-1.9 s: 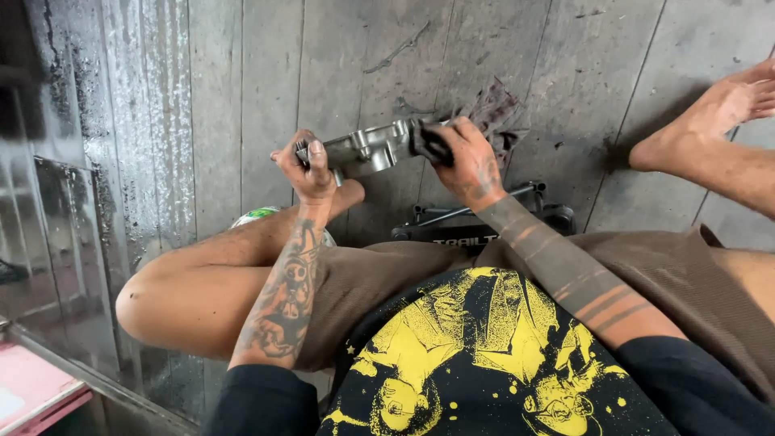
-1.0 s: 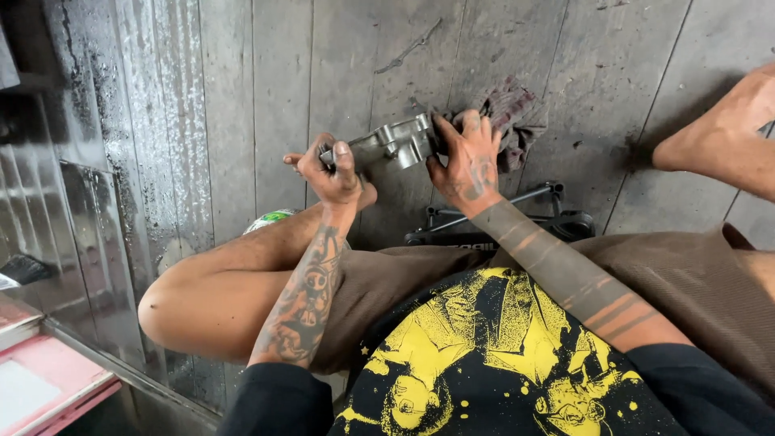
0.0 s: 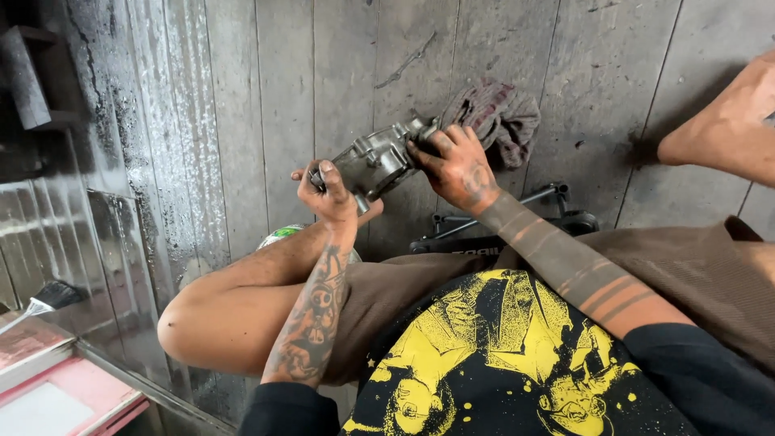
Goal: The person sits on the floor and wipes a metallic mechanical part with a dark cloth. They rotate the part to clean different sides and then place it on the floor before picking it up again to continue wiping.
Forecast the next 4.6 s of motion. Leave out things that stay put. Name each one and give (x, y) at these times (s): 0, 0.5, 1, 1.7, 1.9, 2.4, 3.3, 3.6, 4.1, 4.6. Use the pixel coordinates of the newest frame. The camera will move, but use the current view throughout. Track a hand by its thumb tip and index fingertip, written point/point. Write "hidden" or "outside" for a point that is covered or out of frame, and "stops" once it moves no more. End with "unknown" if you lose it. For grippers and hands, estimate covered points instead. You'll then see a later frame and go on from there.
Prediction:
silver metal engine cover: (373, 161) (370, 162) (391, 159) (396, 162) (390, 167) (384, 165) (387, 172) (387, 178) (397, 173) (403, 168)
dark gray cloth: (490, 121) (500, 126) (511, 122) (501, 130) (495, 129) (492, 124) (476, 133) (473, 138) stops
left hand: (323, 162)/(336, 188) (324, 159)/(335, 179) (331, 163)/(339, 187) (353, 155)/(353, 180) (352, 166)/(350, 184) (338, 165)/(338, 186) (349, 159)/(345, 180) (353, 164)/(346, 183) (368, 159)/(358, 180) (377, 157)/(363, 174)
right hand: (418, 158)/(411, 154) (425, 165)/(411, 162) (454, 139)/(449, 117) (448, 162)/(447, 143) (450, 177)/(447, 147) (438, 167)/(438, 133) (446, 171)/(447, 145) (441, 188)/(443, 159) (457, 173)/(460, 141) (461, 169)/(463, 139)

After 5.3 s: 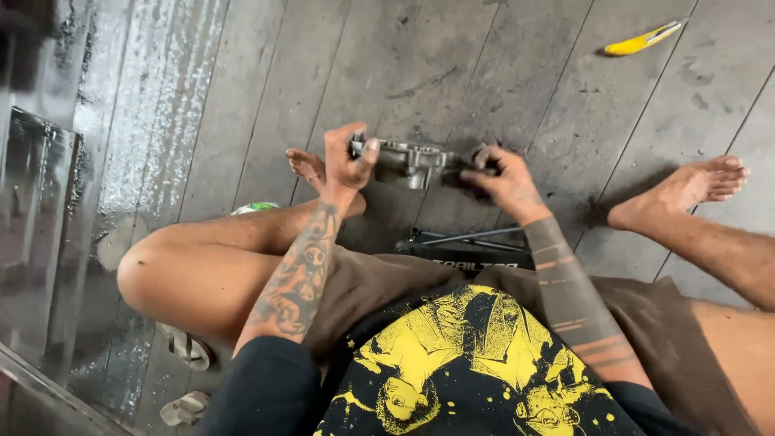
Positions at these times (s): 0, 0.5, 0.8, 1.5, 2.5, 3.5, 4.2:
silver metal engine cover: (407, 162) (396, 157) (409, 166) (404, 163) (402, 142) (415, 141) (417, 139)
dark gray cloth: (481, 166) (497, 145) (497, 144) (480, 157) (480, 167) (477, 163) (476, 160)
left hand: (375, 134)/(359, 153) (358, 133)/(343, 153) (384, 153)/(363, 160) (372, 150)/(365, 151) (404, 168)/(400, 107) (418, 154)/(413, 95) (412, 161)/(418, 102)
right hand: (459, 176)/(474, 170) (434, 182)/(439, 152) (446, 185)/(456, 160) (451, 177)/(445, 159) (428, 184)/(414, 156) (445, 197)/(444, 182) (433, 179)/(426, 166)

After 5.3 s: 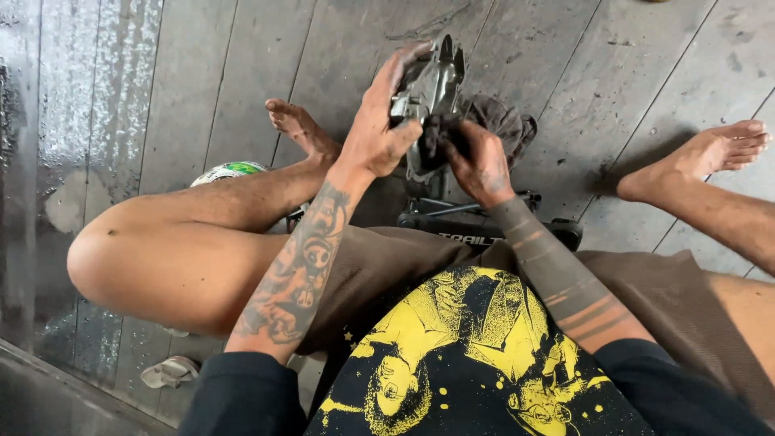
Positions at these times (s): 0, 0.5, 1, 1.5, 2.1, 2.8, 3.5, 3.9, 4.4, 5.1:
silver metal engine cover: (432, 99) (464, 95) (459, 104) (469, 73) (511, 47) (496, 61) (430, 79) (470, 92) (470, 95) (470, 71)
dark gray cloth: (490, 127) (512, 127) (489, 115) (523, 108) (532, 100) (530, 93) (489, 64) (504, 90) (510, 95) (528, 73)
left hand: (418, 126)/(428, 47) (456, 127)/(461, 59) (448, 112)/(457, 44) (467, 81)/(474, 15) (517, 49)/outside (489, 68)/outside (423, 77)/outside (475, 131)/(472, 29) (452, 84)/(440, 8) (472, 107)/(466, 30)
right hand: (443, 143)/(444, 130) (449, 135)/(446, 122) (492, 83)/(494, 75) (450, 87)/(466, 57) (476, 80)/(472, 50) (453, 88)/(465, 49) (419, 112)/(405, 70) (461, 100)/(467, 79) (490, 82)/(490, 80) (464, 60)/(464, 45)

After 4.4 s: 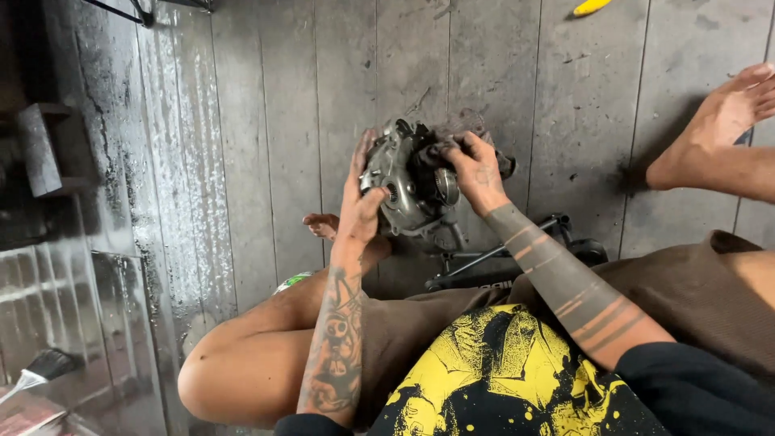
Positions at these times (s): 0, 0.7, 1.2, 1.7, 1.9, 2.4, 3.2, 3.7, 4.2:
silver metal engine cover: (409, 182) (398, 168) (386, 186) (414, 179) (412, 179) (408, 172) (437, 205) (403, 223) (402, 230)
dark gray cloth: (466, 151) (465, 135) (459, 152) (483, 148) (458, 141) (468, 149) (526, 114) (475, 199) (378, 205)
left hand: (382, 187)/(365, 131) (403, 197)/(389, 137) (372, 209)/(369, 150) (376, 188)/(377, 137) (378, 183)/(381, 159) (408, 209)/(397, 136) (407, 236)/(418, 197) (381, 233)/(364, 193) (382, 216)/(382, 200)
right hand: (444, 150)/(445, 147) (409, 148)/(405, 137) (393, 193)/(388, 188) (494, 123)/(493, 124) (452, 133)/(443, 132) (417, 174)/(428, 143) (665, 78)/(640, 51) (472, 163)/(483, 148) (386, 244)/(395, 205)

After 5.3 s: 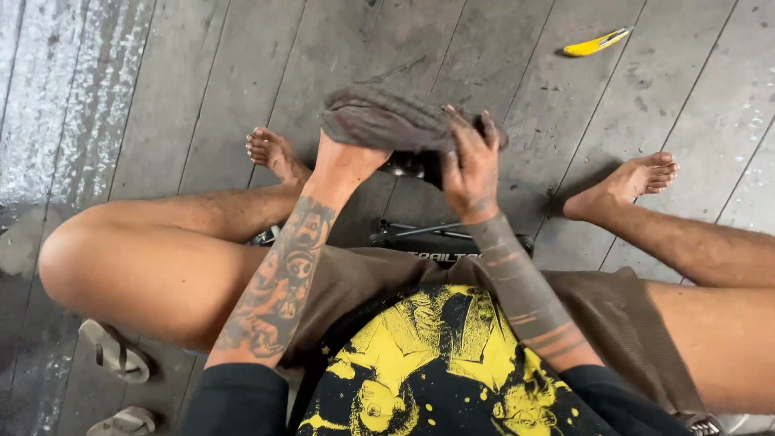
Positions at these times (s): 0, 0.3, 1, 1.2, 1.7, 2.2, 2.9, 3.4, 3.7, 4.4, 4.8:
silver metal engine cover: (409, 163) (421, 152) (400, 173) (412, 182) (412, 180) (417, 182) (393, 177) (387, 176) (390, 181) (412, 177) (413, 180)
dark gray cloth: (397, 121) (466, 117) (413, 143) (435, 161) (458, 189) (495, 214) (434, 175) (455, 175) (467, 176) (472, 177) (464, 182)
left hand: (395, 148)/(394, 126) (401, 148)/(408, 126) (376, 171)/(399, 146) (387, 169)/(407, 157) (397, 160)/(410, 154) (377, 193)/(398, 150) (387, 210)/(394, 172) (371, 209)/(381, 162) (371, 210)/(375, 159) (391, 199)/(393, 170) (387, 194)/(391, 173)
right hand: (448, 145)/(443, 115) (480, 136)/(491, 120) (430, 170)/(434, 146) (438, 176)/(460, 148) (462, 197)/(463, 182) (498, 185)/(500, 180) (439, 204)/(433, 186) (419, 188)/(408, 176) (417, 167)/(410, 165) (401, 178)/(406, 162) (387, 181)/(395, 174)

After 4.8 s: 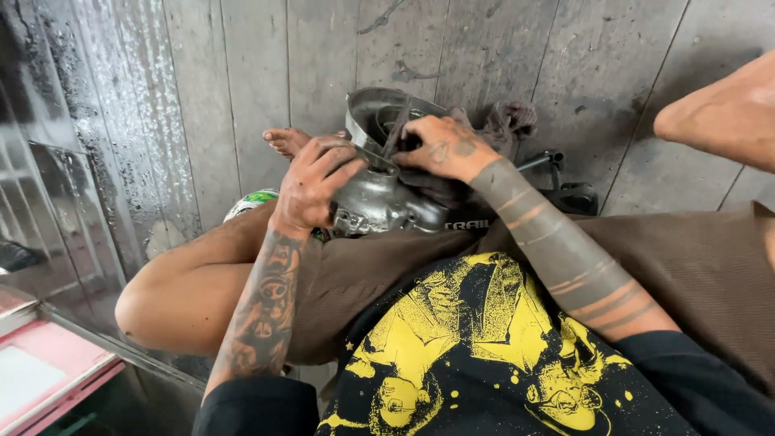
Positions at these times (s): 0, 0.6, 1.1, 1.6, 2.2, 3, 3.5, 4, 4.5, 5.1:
silver metal engine cover: (385, 167) (383, 167) (380, 174) (379, 157) (362, 152) (370, 156) (401, 155) (369, 143) (375, 160) (378, 153)
dark gray cloth: (484, 133) (472, 134) (476, 139) (445, 146) (453, 135) (403, 122) (462, 110) (451, 118) (461, 132) (489, 127)
left hand: (346, 198)/(365, 162) (340, 168)/(354, 152) (347, 171)/(356, 155) (354, 160)/(350, 134) (343, 147)/(337, 126) (349, 151)/(341, 130) (356, 174)/(374, 154) (341, 134)/(352, 120) (352, 184)/(349, 134) (364, 215)/(389, 122)
right hand: (386, 156)/(399, 142) (419, 161)/(415, 159) (382, 150)/(398, 157) (395, 158)/(392, 131) (378, 152)/(387, 131) (391, 152)/(368, 112) (450, 91)/(449, 82) (452, 147)/(428, 144) (429, 185)/(424, 142) (389, 202)/(398, 115)

